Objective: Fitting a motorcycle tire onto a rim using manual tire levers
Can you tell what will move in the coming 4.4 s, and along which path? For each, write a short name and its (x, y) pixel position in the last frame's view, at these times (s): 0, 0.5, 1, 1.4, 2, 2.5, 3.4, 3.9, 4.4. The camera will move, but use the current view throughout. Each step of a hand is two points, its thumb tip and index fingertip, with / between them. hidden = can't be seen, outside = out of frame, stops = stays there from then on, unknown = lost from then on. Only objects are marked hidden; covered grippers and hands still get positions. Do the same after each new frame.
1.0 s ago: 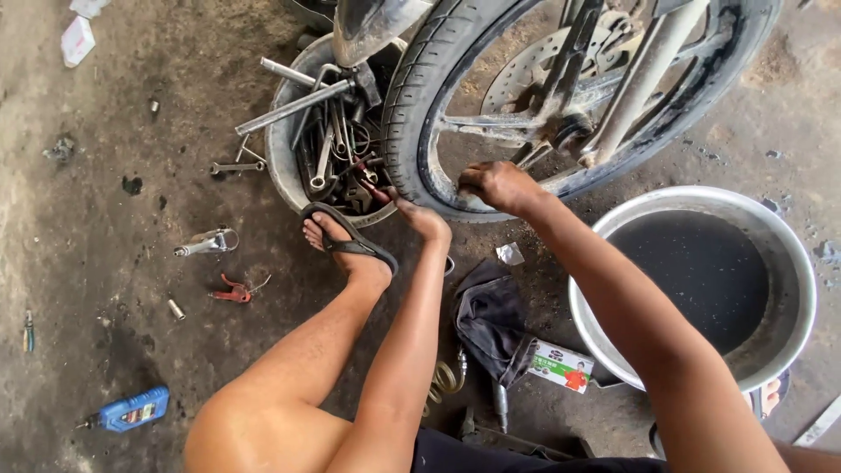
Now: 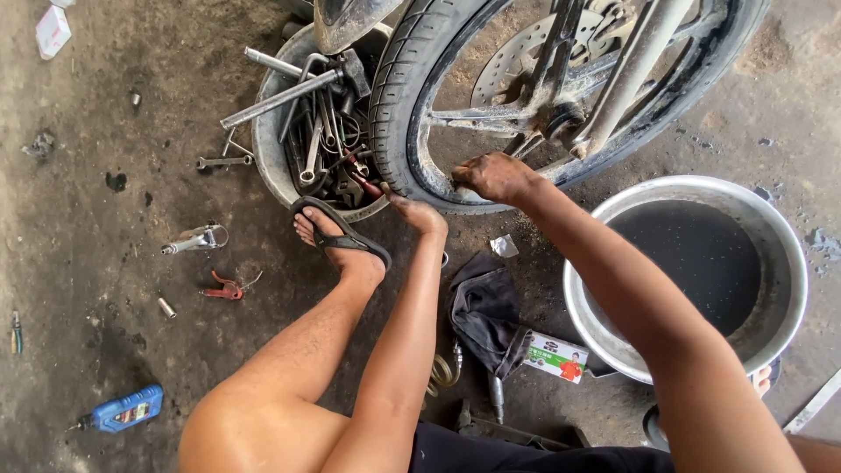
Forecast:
motorcycle front wheel with tire: (555, 84) (555, 85) (544, 95) (516, 130) (544, 101) (547, 100) (525, 134) (550, 100) (571, 96)
yellowish coiled air hose with chuck: (444, 371) (444, 371) (444, 371) (444, 371) (444, 371) (444, 371) (444, 371) (441, 410) (432, 297)
left hand: (396, 196)/(384, 186) (399, 199)/(389, 187) (396, 196)/(390, 191) (392, 200)/(387, 190) (402, 200)/(390, 190) (402, 196)/(388, 187) (390, 194)/(395, 177) (368, 164)/(387, 152) (382, 130)/(453, 126)
right hand: (457, 180)/(452, 180) (458, 189)/(453, 182) (460, 182)/(463, 188) (447, 166)/(456, 186) (459, 185)/(460, 192) (457, 181)/(465, 186) (464, 341)/(471, 346) (432, 384)/(441, 366) (462, 181)/(458, 196)

